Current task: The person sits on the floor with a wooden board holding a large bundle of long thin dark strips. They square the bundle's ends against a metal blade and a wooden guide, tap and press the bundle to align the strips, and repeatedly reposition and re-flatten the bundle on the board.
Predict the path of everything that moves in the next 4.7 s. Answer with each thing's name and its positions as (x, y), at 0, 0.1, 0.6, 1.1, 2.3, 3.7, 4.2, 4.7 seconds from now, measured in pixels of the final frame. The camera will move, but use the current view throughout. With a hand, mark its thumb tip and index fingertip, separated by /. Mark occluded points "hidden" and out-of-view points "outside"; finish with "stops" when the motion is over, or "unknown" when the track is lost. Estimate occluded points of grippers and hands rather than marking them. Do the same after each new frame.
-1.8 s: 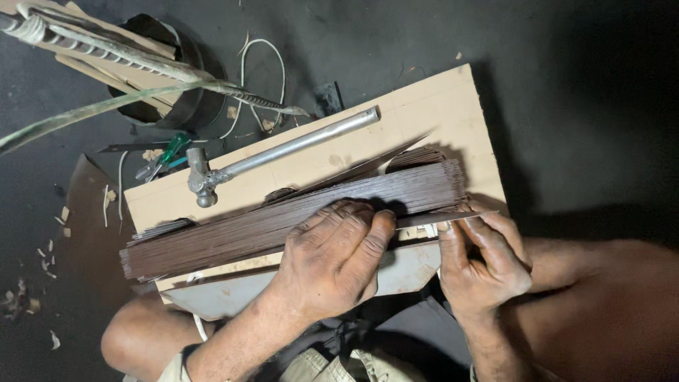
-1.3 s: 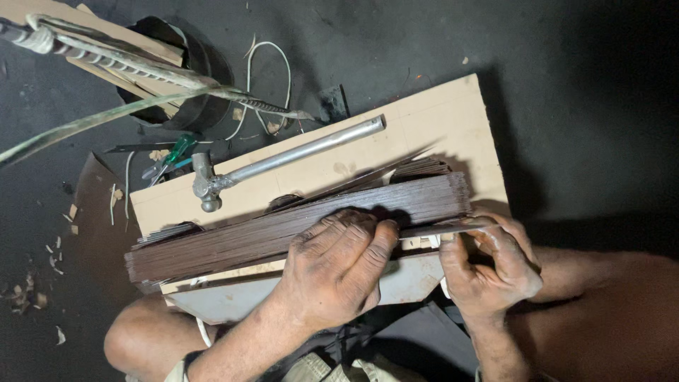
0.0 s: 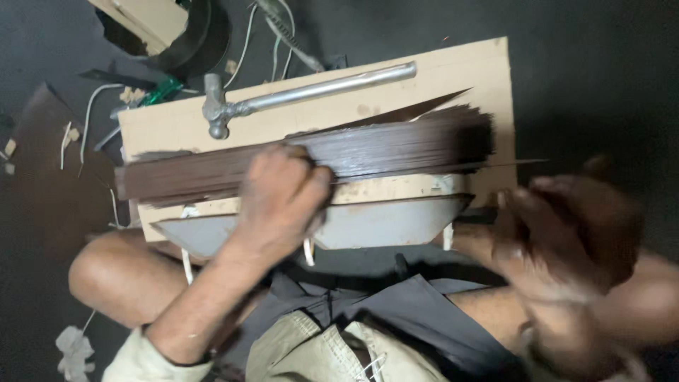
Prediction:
thin dark steel lamination strip: (355, 178) (348, 181) (343, 181) (329, 194) hidden hidden hidden hidden
grey notched steel lamination sheets: (315, 224) (315, 224) (315, 224) (315, 224) (315, 224) (310, 219) (303, 219) (286, 228)
left hand: (326, 198)/(328, 170) (304, 187)/(286, 178) (273, 186)/(262, 181) (268, 199)/(258, 194) (253, 201)/(258, 196) (289, 252)/(286, 211) (293, 260)/(274, 204) (274, 268)/(239, 208)
right hand: (512, 208)/(525, 194) (508, 198)/(517, 186) (460, 196)/(464, 185) (450, 195)/(454, 185) (438, 202)/(440, 186) (332, 235)/(322, 190) (333, 244)/(323, 200) (309, 246)/(293, 198)

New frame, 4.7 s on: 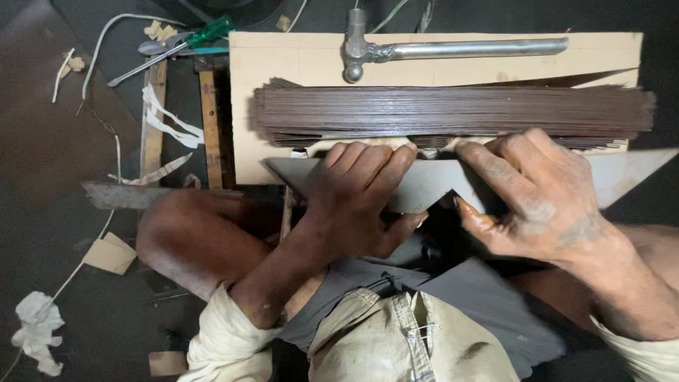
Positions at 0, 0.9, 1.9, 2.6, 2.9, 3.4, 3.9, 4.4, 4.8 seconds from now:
grey notched steel lamination sheets: (456, 175) (430, 167) (427, 161) (436, 162) (416, 151) (389, 127) (376, 124) (382, 124) (386, 125)
left hand: (419, 218)/(410, 149) (295, 176)/(282, 162) (305, 149)/(248, 114) (300, 142)/(240, 112) (301, 141)/(240, 115) (291, 155)/(246, 132) (288, 149)/(250, 128) (286, 153)/(251, 131) (282, 153)/(262, 138)
right hand: (463, 199)/(464, 146) (397, 184)/(383, 160) (365, 173)/(359, 164) (374, 181)/(360, 172) (358, 176)/(346, 164) (354, 151)/(335, 124) (350, 147)/(338, 119) (353, 156)/(340, 122) (359, 171)/(346, 131)

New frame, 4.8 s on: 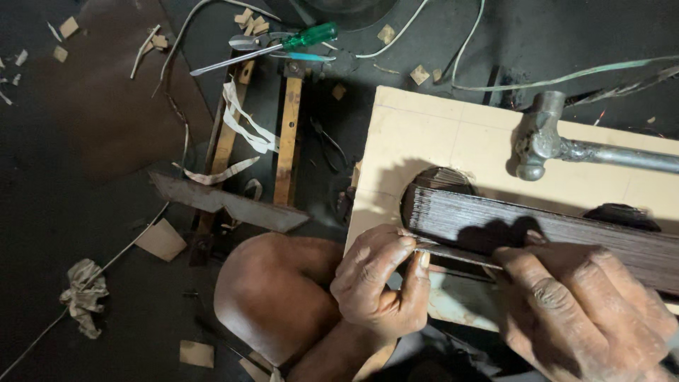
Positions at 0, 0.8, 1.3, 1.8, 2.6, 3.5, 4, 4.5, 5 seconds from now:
grey notched steel lamination sheets: (599, 284) (592, 284) (583, 282) (606, 293) (602, 283) (590, 281) (605, 282) (605, 281) (610, 279)
left hand: (417, 251)/(406, 239) (421, 255)/(397, 238) (420, 252)/(355, 208) (376, 259)/(377, 236) (409, 235)/(378, 224) (413, 246)/(377, 222) (416, 238)/(382, 222) (416, 242)/(378, 222) (462, 253)/(472, 260)
right hand: (507, 293)/(510, 249) (494, 271)/(476, 248) (480, 258)/(464, 236) (671, 302)/outside (661, 294)/outside (649, 300)/outside outside outside outside

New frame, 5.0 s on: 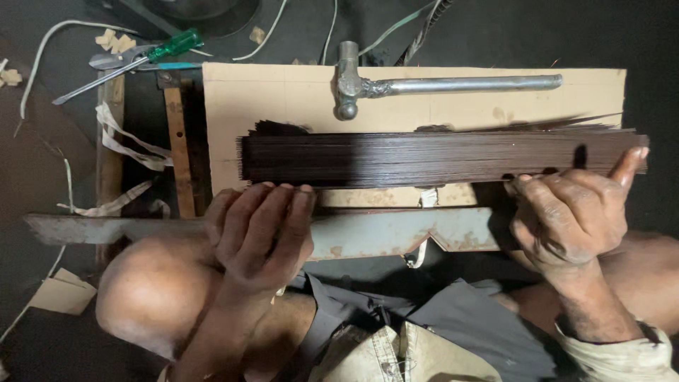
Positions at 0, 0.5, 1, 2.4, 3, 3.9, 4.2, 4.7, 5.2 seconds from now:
grey rust-spotted notched lamination sheet: (430, 224) (430, 224) (430, 224) (429, 218) (429, 220) (472, 233) (454, 264) (456, 216) (493, 196)
left hand: (301, 190)/(308, 193) (328, 193)/(317, 194) (326, 201)/(328, 196) (395, 248)/(394, 194) (402, 248)/(393, 199) (426, 230)/(431, 236) (402, 259)/(421, 268) (406, 210)/(430, 201) (530, 221)/(554, 188)
right hand: (518, 201)/(524, 180) (522, 202)/(519, 187) (520, 200)/(533, 188) (452, 251)/(456, 215) (453, 245)/(458, 216) (560, 246)/(572, 218) (556, 274)/(571, 255) (573, 261)/(581, 246) (613, 195)/(633, 188)

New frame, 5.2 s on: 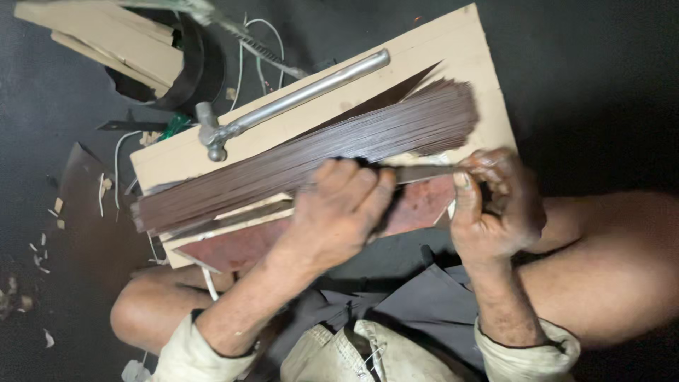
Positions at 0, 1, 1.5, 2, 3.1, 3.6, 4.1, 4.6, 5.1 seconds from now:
grey rust-spotted notched lamination sheet: (324, 194) (363, 173) (360, 172) (357, 170) (311, 189) (313, 193) hidden hidden hidden
left hand: (383, 205)/(390, 168) (422, 184)/(423, 141) (429, 186)/(427, 142) (448, 174)/(436, 128) (276, 198)/(258, 190) (270, 202)/(261, 203) (267, 212)/(263, 204) (258, 218)/(263, 208) (259, 216)/(251, 208)
right hand: (469, 153)/(495, 137) (454, 152)/(470, 143) (452, 153)/(463, 143) (455, 151)/(469, 143) (426, 189)/(424, 164) (423, 196)/(421, 171) (424, 200)/(421, 173) (416, 207)/(412, 179) (420, 172)/(410, 159)

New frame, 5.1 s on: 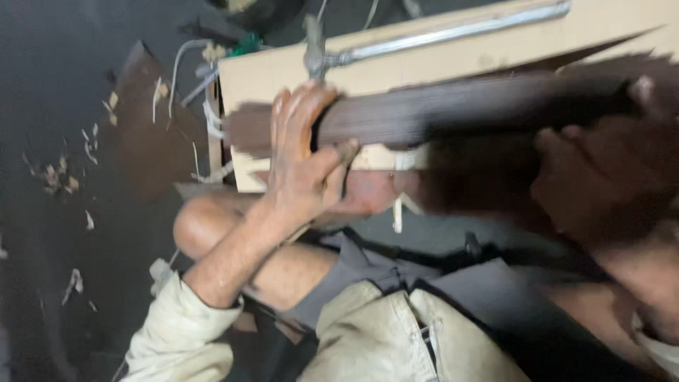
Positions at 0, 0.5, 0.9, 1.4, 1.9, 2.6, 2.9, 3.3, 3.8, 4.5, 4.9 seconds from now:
reddish notched steel lamination sheets: (408, 187) (405, 183) (405, 190) (403, 182) (376, 175) (376, 169) (363, 158) (384, 174) (386, 182) (332, 149) (331, 151)
left hand: (352, 162)/(350, 151) (356, 200)/(360, 160) (361, 207)/(360, 174) (375, 211)/(363, 159) (325, 220)/(288, 162) (273, 188)/(263, 178) (263, 180)/(224, 159) (291, 164)/(228, 126) (284, 158)/(222, 127) (279, 174)/(223, 159) (285, 178)/(237, 156)
right hand: (552, 159)/(545, 140) (437, 208)/(440, 186) (430, 208)/(443, 181) (418, 199)/(411, 164) (417, 199)/(422, 140) (383, 191)/(361, 164) (333, 171)/(322, 144) (347, 187)/(335, 177) (341, 196)/(332, 186) (315, 162)/(296, 141) (314, 170)/(290, 144)

